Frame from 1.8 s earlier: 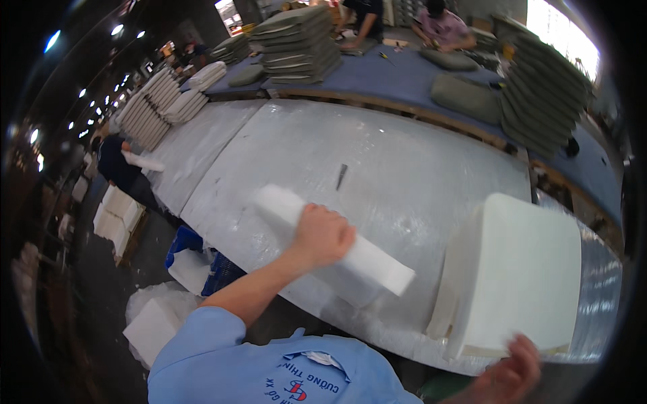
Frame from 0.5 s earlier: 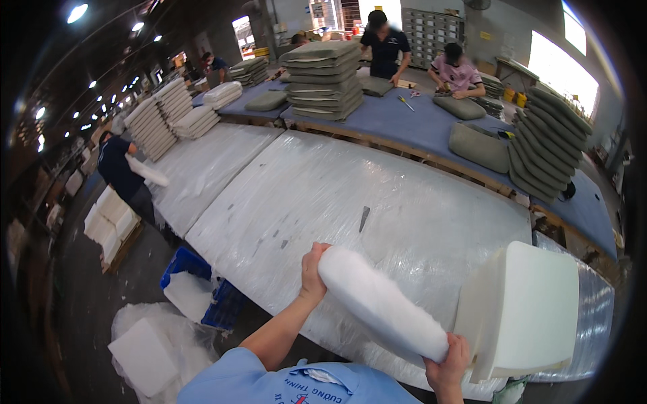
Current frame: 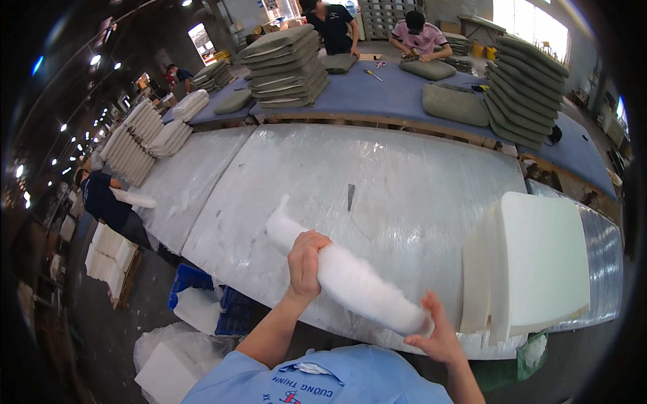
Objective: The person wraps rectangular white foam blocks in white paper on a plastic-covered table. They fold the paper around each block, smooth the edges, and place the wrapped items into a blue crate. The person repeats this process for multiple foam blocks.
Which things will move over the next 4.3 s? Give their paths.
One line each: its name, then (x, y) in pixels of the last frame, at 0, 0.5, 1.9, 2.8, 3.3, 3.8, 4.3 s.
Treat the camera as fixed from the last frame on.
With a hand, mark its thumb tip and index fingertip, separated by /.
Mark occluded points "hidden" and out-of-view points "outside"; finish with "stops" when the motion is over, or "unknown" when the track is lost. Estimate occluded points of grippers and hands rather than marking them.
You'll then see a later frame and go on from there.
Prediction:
white foam block with soft white wrapping: (349, 278) (340, 278) (380, 290) (371, 267) (371, 276) (377, 277) (390, 280)
left hand: (315, 250)/(328, 249) (323, 262)/(337, 259) (326, 293)/(328, 281) (359, 260)/(368, 190) (386, 263)/(395, 252) (393, 234)/(391, 235) (369, 234)/(365, 214)
right hand: (402, 338)/(422, 300) (375, 288)/(365, 275) (404, 317)/(426, 269) (404, 284)/(420, 259) (401, 281)/(409, 241) (405, 251)/(403, 250) (401, 244)/(392, 248)

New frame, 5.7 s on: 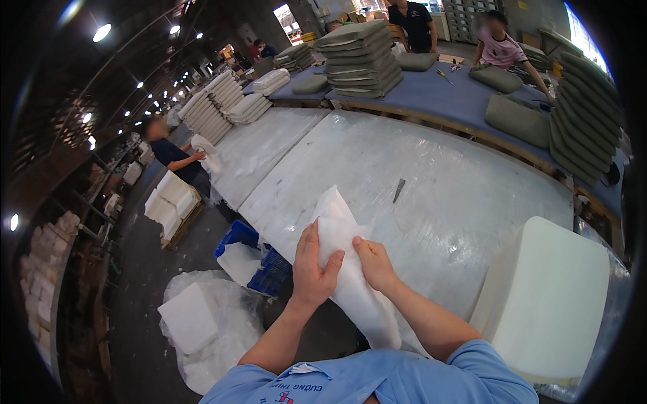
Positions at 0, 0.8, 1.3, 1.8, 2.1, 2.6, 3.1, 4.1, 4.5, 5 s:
white foam block with soft white wrapping: (352, 273) (347, 268) (342, 267) (344, 269) (344, 270) (345, 270) (347, 267) (376, 269) (401, 273) (386, 276)
left hand: (340, 252)/(317, 222) (337, 261)/(316, 223) (326, 258)/(313, 225) (320, 255)/(307, 224) (321, 255)/(306, 224) (318, 258)/(303, 229) (319, 256)/(305, 226) (351, 255)/(352, 216) (375, 250)/(399, 229) (373, 274)/(381, 257)
right hand: (354, 236)/(351, 259) (340, 238)/(341, 255) (365, 242)/(360, 249) (336, 265)/(336, 255) (336, 257)/(336, 270) (369, 271)/(373, 274) (356, 268)/(360, 272) (367, 287)/(386, 249) (427, 319)/(442, 291) (432, 328)/(445, 306)

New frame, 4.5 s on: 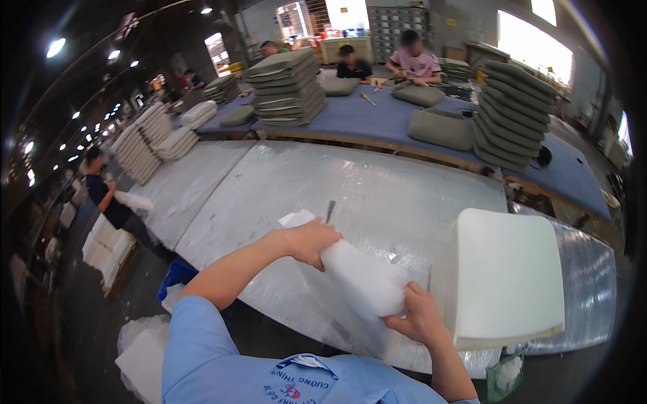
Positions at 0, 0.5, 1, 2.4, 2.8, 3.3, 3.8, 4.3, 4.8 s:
white foam block with soft white wrapping: (350, 283) (335, 289) (320, 289) (337, 296) (327, 289) (329, 282) (332, 296) (321, 295) (321, 296)
left hand: (320, 267)/(339, 244) (323, 290)/(327, 272) (333, 297)/(338, 280) (337, 280)/(332, 279) (339, 277)/(333, 277) (386, 309)/(379, 274) (386, 321)/(379, 285) (378, 326)/(367, 285) (341, 319)/(314, 287)
right hand: (386, 318)/(393, 290) (393, 327)/(400, 304) (361, 305)/(380, 288) (396, 314)/(402, 313) (377, 305)/(389, 302) (382, 288)/(381, 298) (378, 303)/(380, 310) (370, 310)/(377, 317) (354, 295)/(360, 302)

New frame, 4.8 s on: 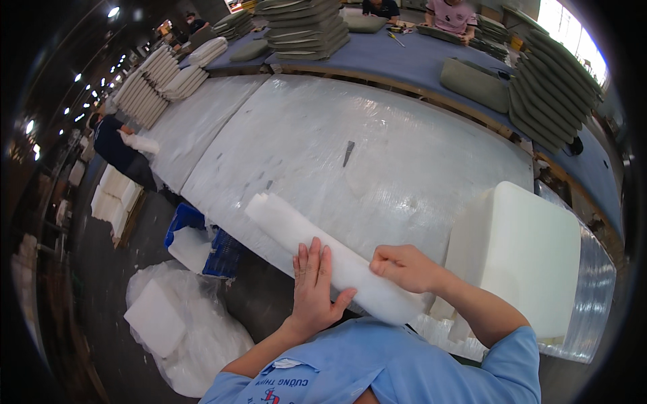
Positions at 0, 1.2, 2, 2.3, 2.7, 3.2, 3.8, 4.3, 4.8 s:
left hand: (354, 290)/(327, 250) (353, 279)/(339, 239) (338, 267)/(321, 219) (321, 247)/(304, 209) (321, 249)/(305, 210) (324, 251)/(309, 212) (312, 247)/(289, 201) (293, 223)/(273, 185) (290, 231)/(264, 188)
right hand: (372, 265)/(377, 271) (366, 245)/(364, 248) (343, 243)/(354, 256) (339, 247)/(350, 263) (346, 233)/(350, 244) (337, 241)/(346, 253) (315, 227)/(324, 241) (306, 215)/(313, 226) (312, 221)/(318, 231)

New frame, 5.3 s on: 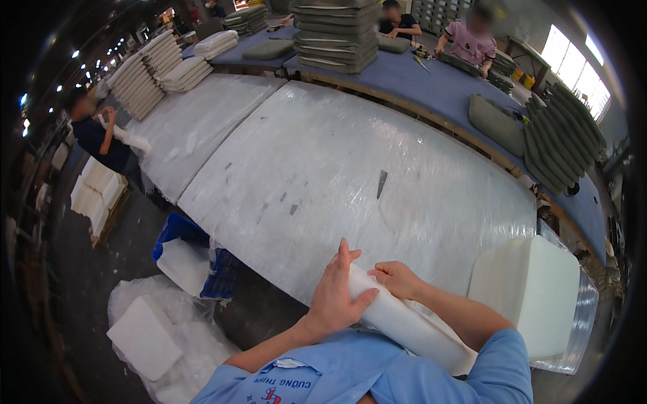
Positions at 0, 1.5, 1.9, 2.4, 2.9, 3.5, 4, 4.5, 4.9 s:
white foam block with soft white wrapping: (404, 319) (407, 322) (409, 320) (408, 321) (411, 322) (407, 321) (387, 333) (427, 327) (447, 287)
left hand: (373, 289)/(339, 237) (367, 288)/(343, 242) (357, 280)/(343, 242) (355, 277)/(345, 241) (348, 270)/(344, 238) (344, 267)/(341, 236) (324, 279)/(316, 250) (428, 358)/(453, 333) (434, 283)/(448, 268)
right hand: (367, 268)/(374, 278) (378, 277)/(379, 278) (379, 283)/(379, 282) (399, 304)/(402, 303) (438, 305)/(435, 301) (430, 290)/(420, 285) (386, 305)/(381, 302) (471, 278)/(464, 277) (480, 319)/(481, 305)

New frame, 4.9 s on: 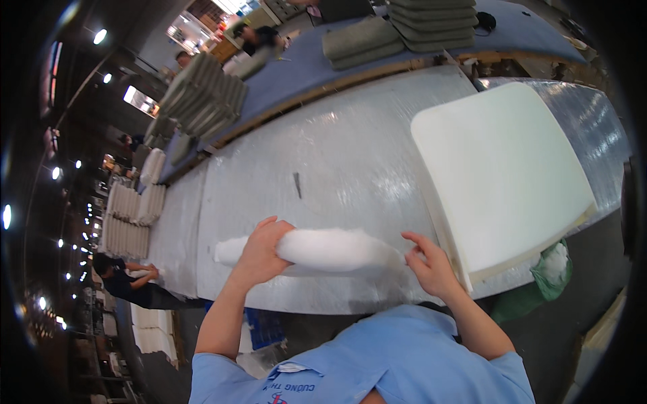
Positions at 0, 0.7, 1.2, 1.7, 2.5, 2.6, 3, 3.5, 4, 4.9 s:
white foam block with soft white wrapping: (315, 252) (298, 275) (275, 282) (269, 298) (266, 304) (267, 304) (272, 298) (269, 301) (269, 300) (282, 308)
left hand: (296, 258)/(295, 239) (259, 259)/(260, 231) (234, 286)/(237, 255) (241, 306)/(239, 291) (237, 295)/(239, 292) (236, 294)/(238, 291) (235, 288)/(241, 288) (248, 307)/(233, 307) (245, 304)/(230, 304) (249, 312)/(235, 308)
right hand: (409, 254)/(404, 238) (290, 271)/(302, 238) (253, 290)/(266, 258) (255, 302)/(257, 279) (241, 300)/(247, 291) (240, 297)/(248, 290) (236, 293)/(246, 286) (239, 297)/(254, 298) (234, 305)/(244, 293) (244, 303)/(257, 305)

